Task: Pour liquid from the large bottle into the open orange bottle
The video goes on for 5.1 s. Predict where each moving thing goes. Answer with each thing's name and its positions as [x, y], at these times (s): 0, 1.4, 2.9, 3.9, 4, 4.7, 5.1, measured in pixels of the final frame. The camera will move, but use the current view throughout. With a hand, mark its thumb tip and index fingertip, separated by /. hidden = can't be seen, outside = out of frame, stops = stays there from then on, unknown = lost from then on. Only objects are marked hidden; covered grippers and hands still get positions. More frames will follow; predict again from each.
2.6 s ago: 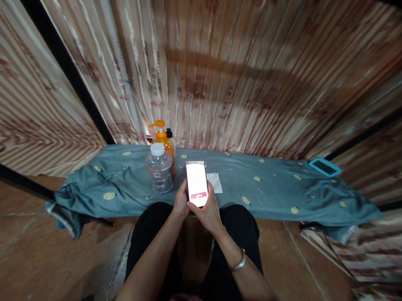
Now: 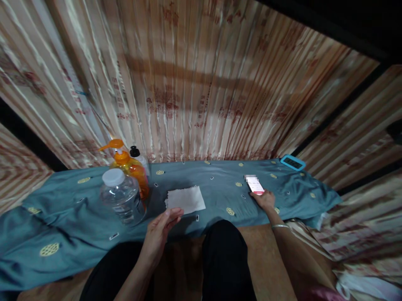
left hand: [172, 211]/[179, 211] [164, 217]/[171, 215] [173, 208]/[176, 210] [173, 216]/[176, 211] [180, 210]/[180, 199] [180, 208]/[178, 196] [151, 225]/[141, 204]
right hand: [252, 191]/[260, 191] [257, 199]/[268, 194] [259, 193]/[275, 191] [194, 217]/[195, 200] [180, 210]/[178, 196] [202, 196]/[206, 185] [203, 195]/[207, 185]

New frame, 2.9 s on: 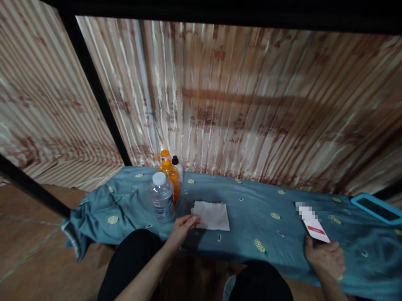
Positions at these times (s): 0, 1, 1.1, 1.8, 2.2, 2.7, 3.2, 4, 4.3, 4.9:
large clear plastic bottle: [162, 199] [162, 199] [162, 199] [162, 199] [162, 199] [162, 194] [169, 198] stops
left hand: [198, 215]/[200, 218] [197, 223]/[200, 219] [204, 220]/[206, 210] [205, 218]/[204, 206] [179, 224]/[174, 203] [173, 198]/[152, 181] [178, 204]/[165, 187] stops
right hand: [306, 234]/[335, 239] [216, 232]/[220, 215] [204, 220]/[204, 206] [228, 214]/[234, 203] [230, 213]/[235, 203] [213, 217]/[218, 205] [146, 188]/[173, 181] [155, 185]/[171, 181] [152, 188]/[170, 183] [159, 188]/[173, 183]

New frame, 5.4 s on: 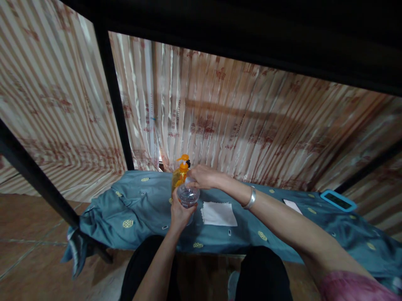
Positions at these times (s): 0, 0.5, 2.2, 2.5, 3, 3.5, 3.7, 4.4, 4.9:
white bottle cap: [190, 179] [189, 179] hidden hidden [265, 221] [270, 222] stops
orange bottle: [178, 178] [178, 178] [178, 178] [178, 178] [178, 178] [178, 178] [178, 178] [209, 183] [218, 199]
orange pump dispenser with tube: [184, 161] [184, 161] [184, 161] [184, 161] [184, 161] [184, 161] [184, 161] [220, 158] [230, 173]
left hand: [195, 203]/[180, 187] [195, 203]/[180, 186] [195, 202]/[179, 186] [195, 201]/[178, 186] [195, 202]/[179, 186] [195, 202]/[179, 186] [195, 203]/[179, 186] [197, 202]/[176, 184] [206, 211]/[182, 187]

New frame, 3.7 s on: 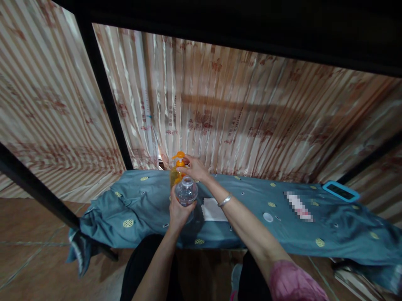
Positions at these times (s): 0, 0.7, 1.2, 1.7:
orange bottle: [177, 176] [209, 180] [219, 195] [219, 194]
orange pump dispenser with tube: [180, 159] [218, 154] [228, 169] [229, 171]
left hand: [194, 201]/[177, 184] [196, 200]/[174, 182] [205, 209]/[178, 186] [227, 201]/[214, 181]
right hand: [176, 166]/[179, 159] [210, 160]/[214, 162] [221, 177]/[224, 174] [223, 179]/[225, 176]

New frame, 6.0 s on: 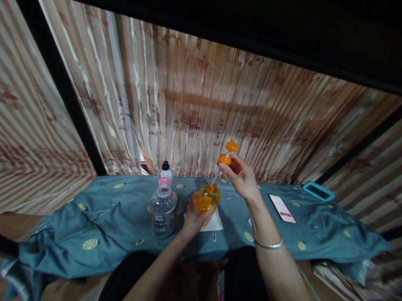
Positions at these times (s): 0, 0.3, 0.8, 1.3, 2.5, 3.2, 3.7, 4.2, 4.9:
orange pump dispenser with tube: [225, 160] [224, 162] [219, 164] hidden [280, 161] [286, 202] [267, 220] [261, 217] [263, 220]
left hand: [211, 211]/[200, 193] [211, 211]/[200, 193] [211, 210]/[200, 193] [210, 210]/[200, 193] [209, 210]/[199, 193] [210, 208]/[200, 193] [210, 209]/[199, 193] [210, 211]/[200, 192] [200, 242]/[188, 216]
right hand: [221, 163]/[222, 159] [217, 167]/[218, 164] [212, 172]/[213, 164] unknown

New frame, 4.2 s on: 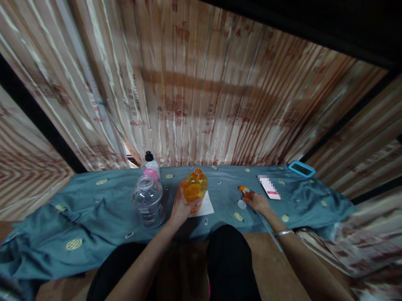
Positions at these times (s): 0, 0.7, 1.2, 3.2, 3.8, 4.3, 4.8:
large clear plastic bottle: [149, 203] [149, 203] [149, 201] [236, 204] [226, 213] [226, 215] [226, 217]
left hand: [198, 198]/[187, 181] [188, 229]/[174, 207] [161, 206]/[134, 190] [199, 193]/[190, 174] [198, 193]/[189, 181] [197, 195]/[189, 178] [196, 196]/[190, 178]
right hand: [243, 197]/[248, 196] [220, 205]/[218, 198] [165, 235]/[164, 235] [252, 220]/[237, 215] [243, 226]/[229, 225] [243, 229]/[229, 228] [245, 232]/[233, 229]

